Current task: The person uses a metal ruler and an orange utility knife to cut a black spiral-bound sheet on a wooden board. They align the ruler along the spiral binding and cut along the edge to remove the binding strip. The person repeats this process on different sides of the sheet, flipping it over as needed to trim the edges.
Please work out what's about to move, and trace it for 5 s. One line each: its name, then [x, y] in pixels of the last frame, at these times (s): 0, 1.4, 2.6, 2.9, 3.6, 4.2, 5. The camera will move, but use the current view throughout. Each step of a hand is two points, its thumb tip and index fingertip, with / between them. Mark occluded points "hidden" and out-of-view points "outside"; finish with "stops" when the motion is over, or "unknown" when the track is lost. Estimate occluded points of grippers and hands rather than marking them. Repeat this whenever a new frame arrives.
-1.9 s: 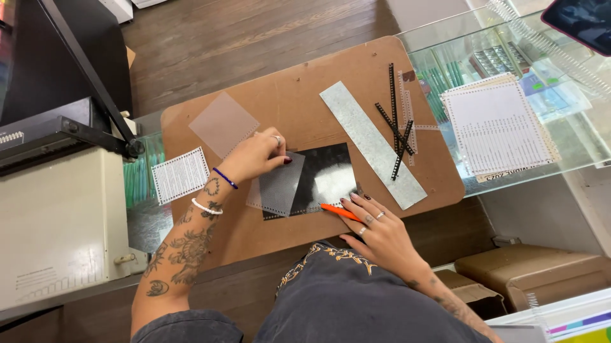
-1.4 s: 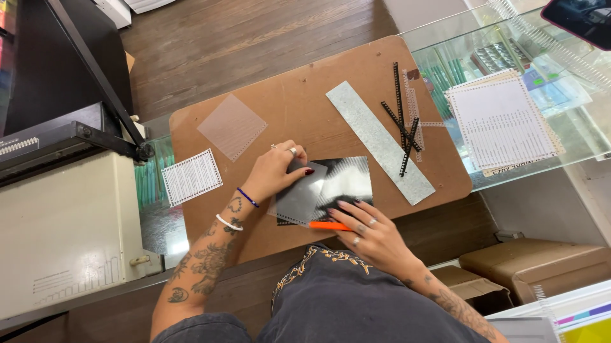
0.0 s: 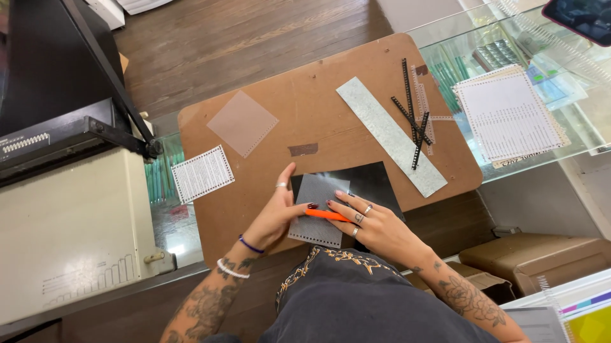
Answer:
translucent punched plastic sheet: [320, 210] [289, 167] [304, 172] [306, 172] [304, 164] [305, 170] [304, 171]
black punched cover sheet: [346, 203] [326, 163] [337, 168] [337, 168] [334, 155] [333, 163] [334, 164]
orange utility knife: [327, 215] [376, 154] [393, 151] [389, 151] [407, 148] [329, 189] [331, 187]
left hand: [314, 207]/[295, 165] [275, 170]/[272, 162] [294, 176]/[291, 172] [295, 177]/[289, 177] [301, 194]/[292, 195] [295, 194]/[284, 179] [302, 191]/[296, 161]
right hand: [345, 225]/[335, 221] [360, 171]/[366, 171] [373, 174]/[379, 166] [371, 174]/[377, 170] [376, 170]/[387, 146] [334, 203]/[328, 193] [335, 202]/[328, 191]

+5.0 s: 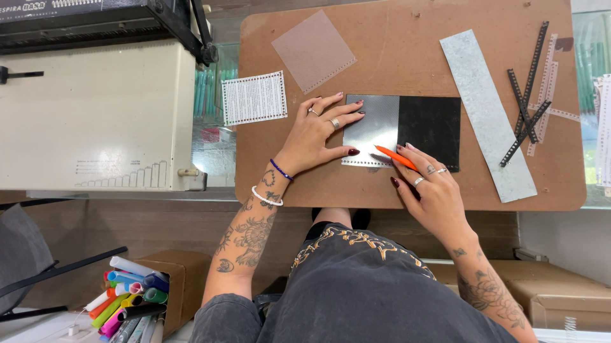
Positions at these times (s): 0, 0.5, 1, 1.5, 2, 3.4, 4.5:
translucent punched plastic sheet: [370, 131] [370, 131] [370, 131] [367, 129] [361, 125] [351, 117] [372, 135]
orange utility knife: [397, 158] [431, 146] [420, 147] [413, 140] [397, 145] [451, 120] [423, 124]
left hand: [361, 153]/[364, 115] [360, 152]/[362, 115] [359, 152]/[361, 116] [355, 152]/[371, 109] [331, 135]/[355, 118] [317, 107]/[346, 99] [373, 153]/[383, 108]
right hand: [396, 177]/[392, 161] [421, 172]/[410, 151] [413, 173]/[403, 160] [379, 175]/[388, 149] [367, 179]/[375, 148] [430, 140]/[422, 124] [399, 157]/[400, 131]

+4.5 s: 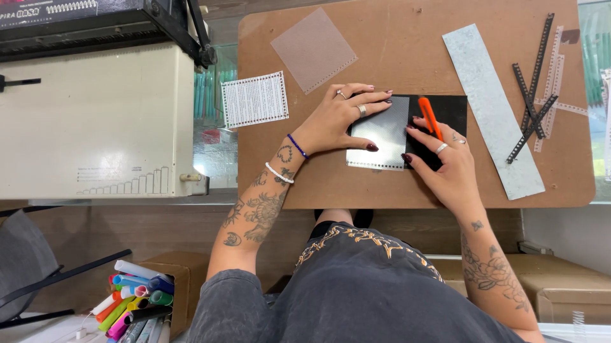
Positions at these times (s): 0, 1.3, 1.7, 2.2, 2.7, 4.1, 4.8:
translucent punched plastic sheet: [378, 132] [375, 126] [377, 125] [387, 122] stops
flat metal ruler: [493, 111] [493, 111] [493, 111] [493, 111] [493, 111] [487, 126] [402, 120]
orange utility knife: [431, 120] [419, 123] [418, 122] [417, 122] [417, 123] [530, 203] [430, 210]
left hand: [379, 151]/[389, 105] [379, 150]/[384, 103] [379, 150]/[385, 102] [377, 149]/[388, 113] [376, 164]/[389, 111] [369, 153]/[384, 125] [373, 155]/[387, 117]
right hand: [406, 155]/[408, 128] [397, 154]/[401, 130] [399, 153]/[401, 129] [397, 154]/[400, 130] [399, 154]/[401, 130] [517, 202]/[508, 202] [430, 203]/[421, 204]

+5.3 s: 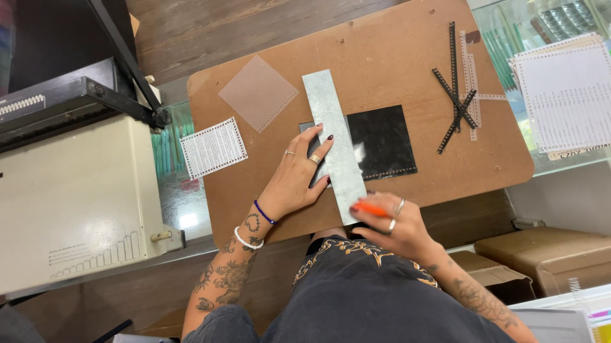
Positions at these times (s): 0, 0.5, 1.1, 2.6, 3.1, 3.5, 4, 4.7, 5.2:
orange utility knife: [371, 209] [401, 105] [358, 168] [350, 227] [352, 228] [353, 227] [353, 228] [366, 136] [349, 127]
left hand: [326, 179]/[331, 140] [326, 178]/[332, 141] [326, 175]/[336, 143] [344, 183]/[339, 135] [346, 182]/[339, 134] [347, 183]/[340, 134] [348, 183]/[342, 134] [345, 185]/[340, 131] [345, 184]/[339, 127]
right hand: [353, 226]/[355, 215] [394, 132]/[373, 119] [351, 205]/[345, 175] [348, 231]/[347, 228] [358, 226]/[349, 225] [359, 225]/[350, 225] [360, 227]/[350, 226] [372, 156]/[372, 126] [354, 144]/[351, 124]

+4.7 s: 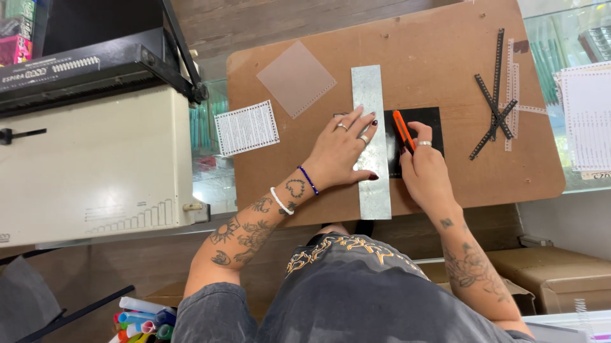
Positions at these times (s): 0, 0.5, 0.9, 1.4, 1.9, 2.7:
orange utility knife: [404, 132] [388, 122] [385, 120] [385, 131] [387, 161] [390, 188]
right hand: [407, 154]/[411, 123] [391, 139]/[389, 119] [389, 141]/[387, 122] [390, 157]/[388, 134] [392, 196]/[389, 168] [397, 225]/[395, 192]

